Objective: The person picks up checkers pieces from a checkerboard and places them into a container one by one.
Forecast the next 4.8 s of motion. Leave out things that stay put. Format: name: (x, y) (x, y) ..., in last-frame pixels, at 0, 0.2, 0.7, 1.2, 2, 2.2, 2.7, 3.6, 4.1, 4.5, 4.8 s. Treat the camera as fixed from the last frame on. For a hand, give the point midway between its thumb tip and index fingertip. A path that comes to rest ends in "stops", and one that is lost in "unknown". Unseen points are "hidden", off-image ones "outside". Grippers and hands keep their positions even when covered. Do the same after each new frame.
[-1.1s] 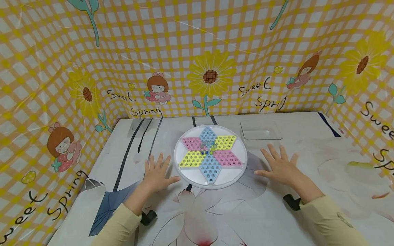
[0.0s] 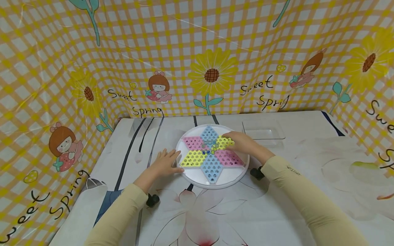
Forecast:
dark green glass marble: hidden hidden hidden hidden hidden (216, 144) (219, 142) (229, 130) (243, 125) (254, 126) (259, 127)
right hand: (234, 142) (231, 141) (226, 145) (226, 146) (227, 147) (228, 147) (229, 145) (237, 132) (251, 128) (261, 128) (265, 128)

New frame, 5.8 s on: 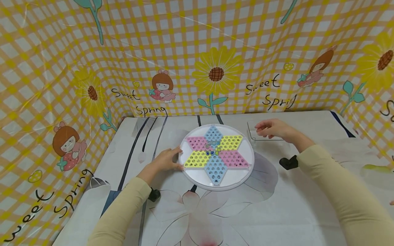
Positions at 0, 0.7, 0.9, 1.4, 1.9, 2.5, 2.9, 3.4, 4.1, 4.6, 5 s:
yellow marble: (219, 149) (219, 149) (219, 149) (219, 149) (219, 149) (219, 150) (219, 147) (222, 143) (230, 136) (241, 132) (253, 128)
right hand: (266, 130) (243, 136) (238, 140) (230, 146) (228, 149) (229, 151) (230, 149) (232, 144) (239, 137) (249, 133) (261, 129)

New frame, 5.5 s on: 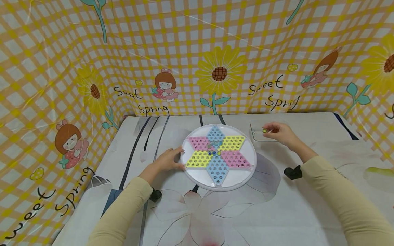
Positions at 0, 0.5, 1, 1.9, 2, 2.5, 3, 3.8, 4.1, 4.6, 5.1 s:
right hand: (272, 131) (273, 133) (274, 133) (250, 137) (247, 139) (235, 145) (230, 149) (229, 154) (230, 154) (230, 154) (232, 150)

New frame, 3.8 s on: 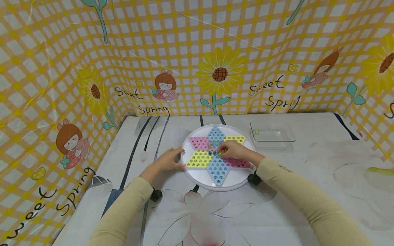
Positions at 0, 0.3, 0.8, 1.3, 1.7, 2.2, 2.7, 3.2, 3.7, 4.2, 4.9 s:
yellow marble: (220, 153) (220, 153) (220, 153) (222, 149) (224, 144) (230, 138) (240, 133) (254, 129) (264, 130) (269, 132) hidden
right hand: (229, 154) (230, 155) (230, 154) (232, 151) (234, 146) (240, 140) (250, 134) (262, 131) (270, 131) (275, 133) (276, 133)

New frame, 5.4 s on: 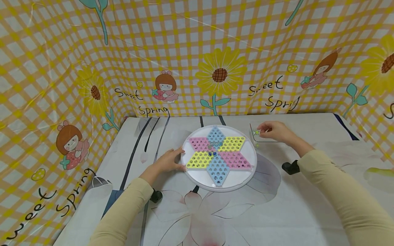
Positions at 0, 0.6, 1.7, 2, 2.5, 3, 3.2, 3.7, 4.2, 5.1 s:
light blue marble: (220, 144) (220, 144) (220, 144) (220, 144) (220, 144) (223, 140) (226, 139) (238, 135) (257, 130) (268, 134)
right hand: (267, 132) (249, 134) (230, 141) (230, 144) (230, 145) (233, 140) (235, 140) (246, 136) (264, 132) (275, 135)

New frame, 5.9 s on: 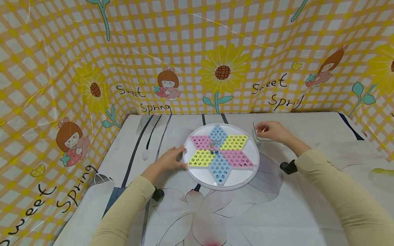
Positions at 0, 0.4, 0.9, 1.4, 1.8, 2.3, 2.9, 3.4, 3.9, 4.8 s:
dark blue marble: (217, 152) (217, 152) (217, 152) (217, 152) (217, 152) (216, 151) (217, 148) (220, 143) (232, 135) (260, 129)
right hand: (265, 132) (246, 137) (232, 145) (227, 147) (224, 148) (226, 153) (227, 150) (230, 145) (241, 137) (267, 131)

